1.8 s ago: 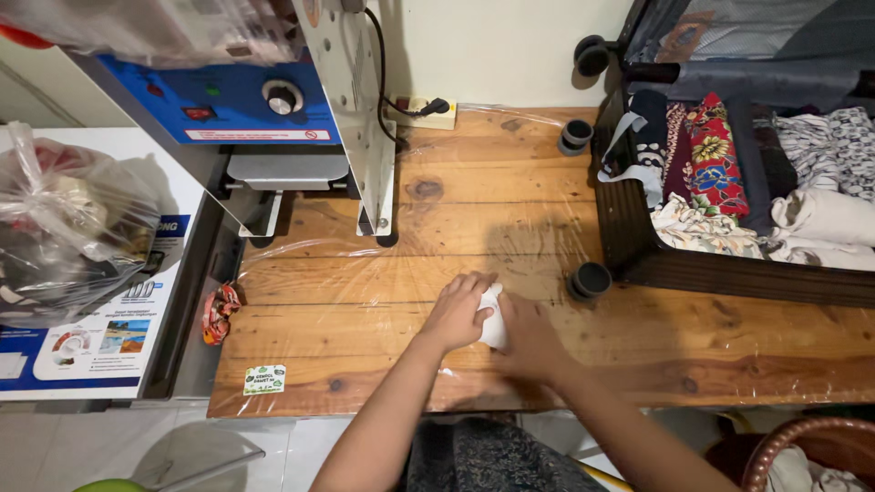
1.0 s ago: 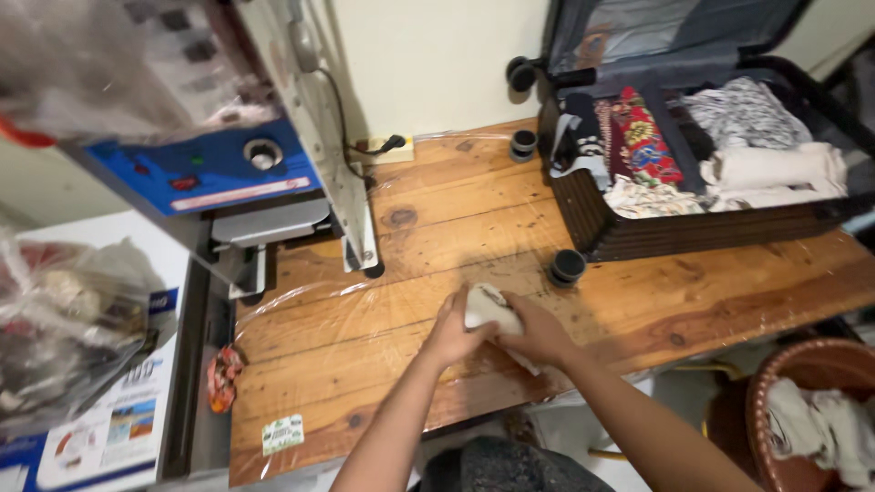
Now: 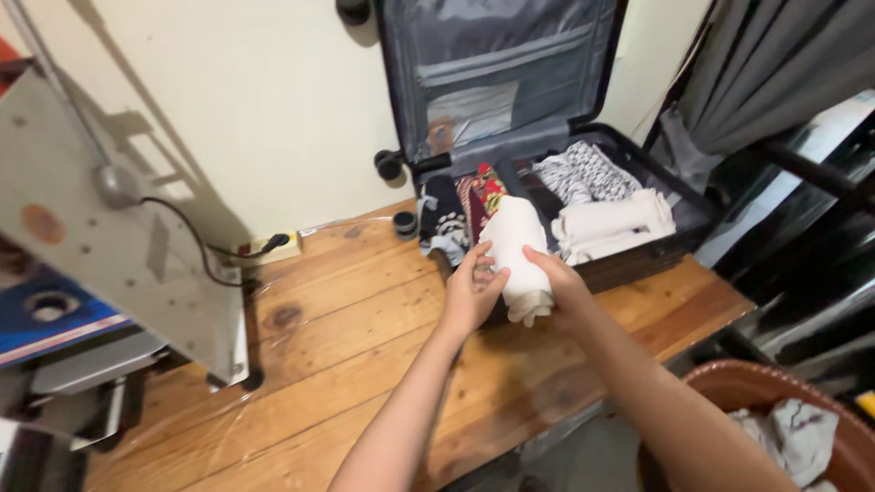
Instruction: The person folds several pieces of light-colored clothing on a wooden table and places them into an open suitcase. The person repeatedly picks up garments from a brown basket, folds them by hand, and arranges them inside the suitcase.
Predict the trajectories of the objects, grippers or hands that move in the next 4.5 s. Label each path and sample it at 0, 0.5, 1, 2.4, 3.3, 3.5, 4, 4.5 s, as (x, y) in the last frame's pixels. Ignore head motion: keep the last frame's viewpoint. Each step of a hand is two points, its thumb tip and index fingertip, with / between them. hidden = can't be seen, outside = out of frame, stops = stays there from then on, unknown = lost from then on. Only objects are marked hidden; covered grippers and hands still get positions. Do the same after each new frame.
rolled white garment: (520, 257) (603, 208) (601, 229) (624, 224) (611, 222) stops
left hand: (507, 275)/(488, 245) (596, 232)/(550, 183) (617, 229)/(593, 222) (614, 223)/(596, 201) (568, 359)/(584, 315) (591, 407)/(600, 368) outside/(648, 483) outside/(679, 491)
right hand: (526, 250)/(507, 263) (630, 233)/(615, 187) (637, 234)/(607, 219) (643, 229)/(642, 212) (620, 341)/(631, 312) (642, 403)/(656, 369) outside/(715, 488) outside

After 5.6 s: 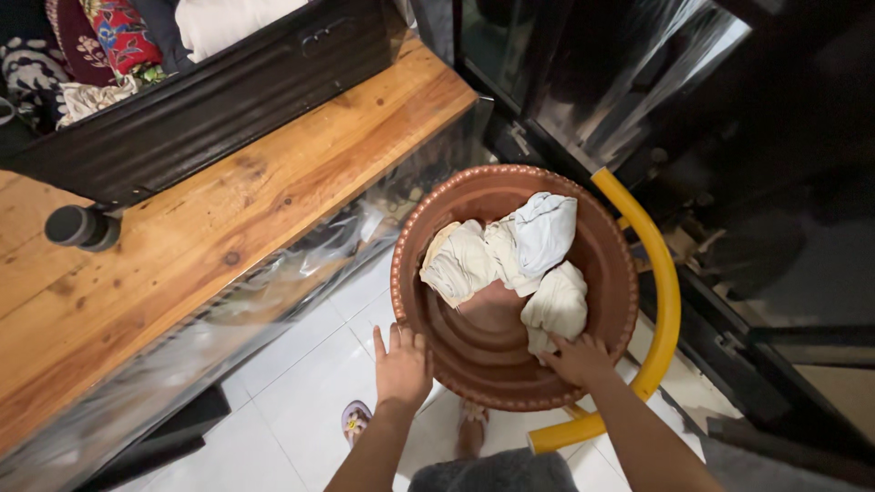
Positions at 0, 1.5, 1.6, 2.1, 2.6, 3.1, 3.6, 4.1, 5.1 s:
cream underwear: (556, 305) (476, 323) (460, 327) (323, 371) (54, 406) outside outside outside outside
left hand: (429, 350)/(417, 338) (436, 330)/(414, 306) (427, 316)/(405, 292) (294, 325)/(281, 287) outside outside outside outside outside
right hand: (541, 356)/(550, 330) (518, 338)/(509, 318) (501, 336)/(489, 315) (326, 359)/(317, 327) (64, 428)/(42, 341) (71, 335)/(96, 317) outside (2, 382)/outside outside

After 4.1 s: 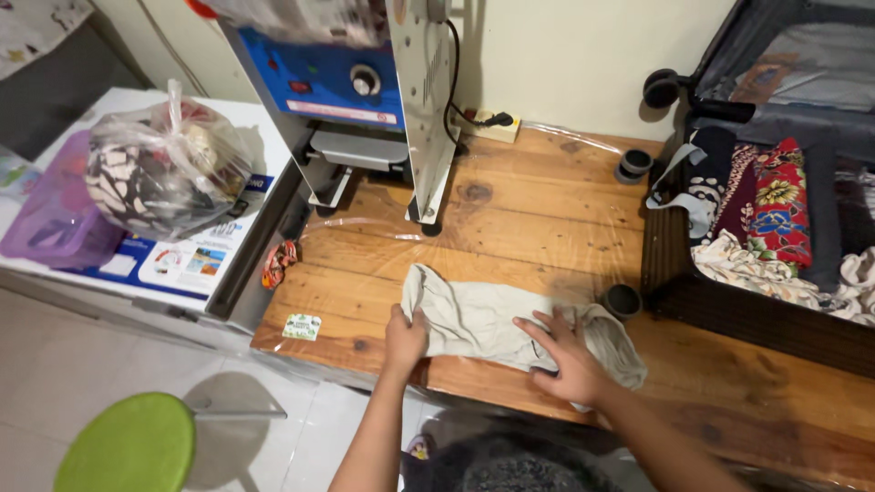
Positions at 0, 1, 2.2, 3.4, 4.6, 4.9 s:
cream underwear: (509, 327) (465, 288) (496, 264) (494, 305) stops
left hand: (421, 308)/(409, 313) (394, 304)/(364, 277) (399, 262)/(421, 254) (427, 326)/(411, 317) (496, 334)/(483, 283) (498, 333)/(482, 280)
right hand: (535, 375)/(519, 323) (511, 339)/(522, 325) (607, 290)/(600, 289) (581, 384)/(580, 381) (556, 255)/(566, 250) (566, 261)/(573, 252)

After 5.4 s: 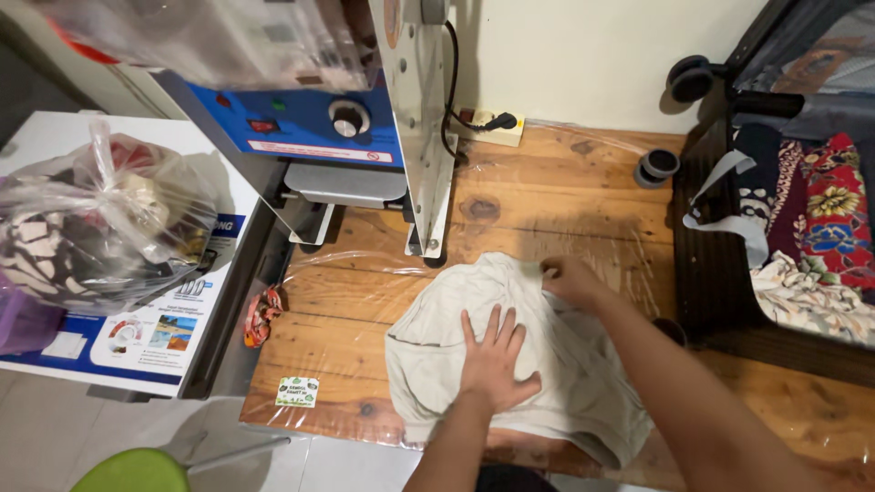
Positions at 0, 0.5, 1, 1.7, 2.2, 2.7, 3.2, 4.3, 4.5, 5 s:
cream underwear: (511, 355) (527, 347) (514, 350) (507, 354) (509, 358) (516, 364) (512, 363) (494, 349) (494, 343) (497, 316)
left hand: (539, 380)/(520, 324) (551, 393)/(533, 319) (554, 390)/(529, 313) (485, 418)/(483, 370) (466, 421)/(461, 376) (401, 439)/(426, 406) (397, 443)/(413, 422) (441, 342)/(437, 322) (485, 378)/(468, 324) (471, 405)/(433, 345)
right hand: (543, 288)/(543, 270) (569, 247)/(561, 232) (515, 303)/(504, 270) (538, 271)/(540, 257) (570, 403)/(567, 367) (645, 469)/(625, 430) (645, 448)/(637, 432) (556, 344)/(565, 309) (513, 381)/(521, 337) (552, 321)/(534, 288)

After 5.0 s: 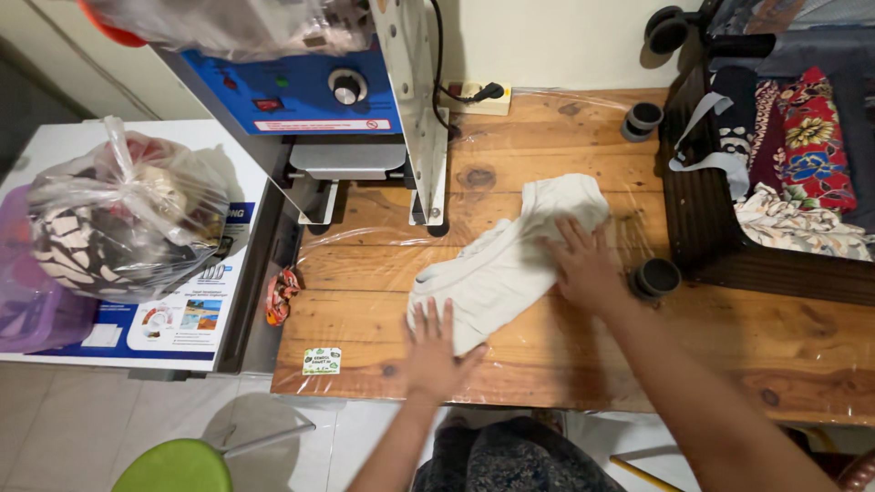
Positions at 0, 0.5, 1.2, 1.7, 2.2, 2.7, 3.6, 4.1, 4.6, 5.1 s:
cream underwear: (505, 267) (528, 278) (560, 286) (557, 280) (556, 277) (554, 268) (553, 273) stops
left hand: (487, 349)/(446, 299) (481, 387)/(490, 342) (521, 376)/(528, 355) (530, 337)/(520, 325) (532, 361)/(523, 337) (531, 335)/(531, 331) (538, 344)/(542, 324) (537, 335)/(543, 320) (537, 324)/(539, 314) (529, 320)/(539, 312)
right hand: (557, 268)/(537, 237) (554, 335)/(532, 327) (594, 405)/(585, 378) (577, 361)/(587, 372) (568, 391)/(563, 362) (579, 337)/(585, 327) (594, 344)/(599, 333) (595, 336)/(609, 344) (581, 360)/(579, 338) (586, 347)/(581, 323)

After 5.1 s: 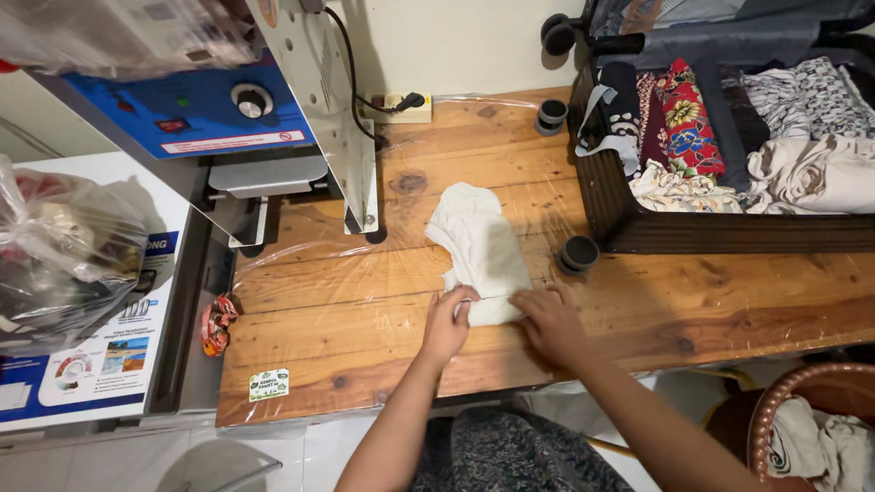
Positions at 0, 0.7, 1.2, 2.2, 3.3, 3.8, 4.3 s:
cream underwear: (481, 258) (491, 268) (487, 267) (490, 277) (485, 281) (488, 290) (492, 302)
left hand: (467, 305)/(475, 296) (481, 329)/(477, 310) (477, 305)/(471, 293) (494, 345)/(486, 309) (482, 338)/(482, 300) (486, 351)/(486, 308) (487, 327)/(476, 294)
right hand: (520, 321)/(512, 299) (521, 309)/(521, 306) (509, 334)/(503, 311) (512, 319)/(502, 312) (515, 326)/(508, 298) (514, 342)/(509, 311) (497, 326)/(497, 323)

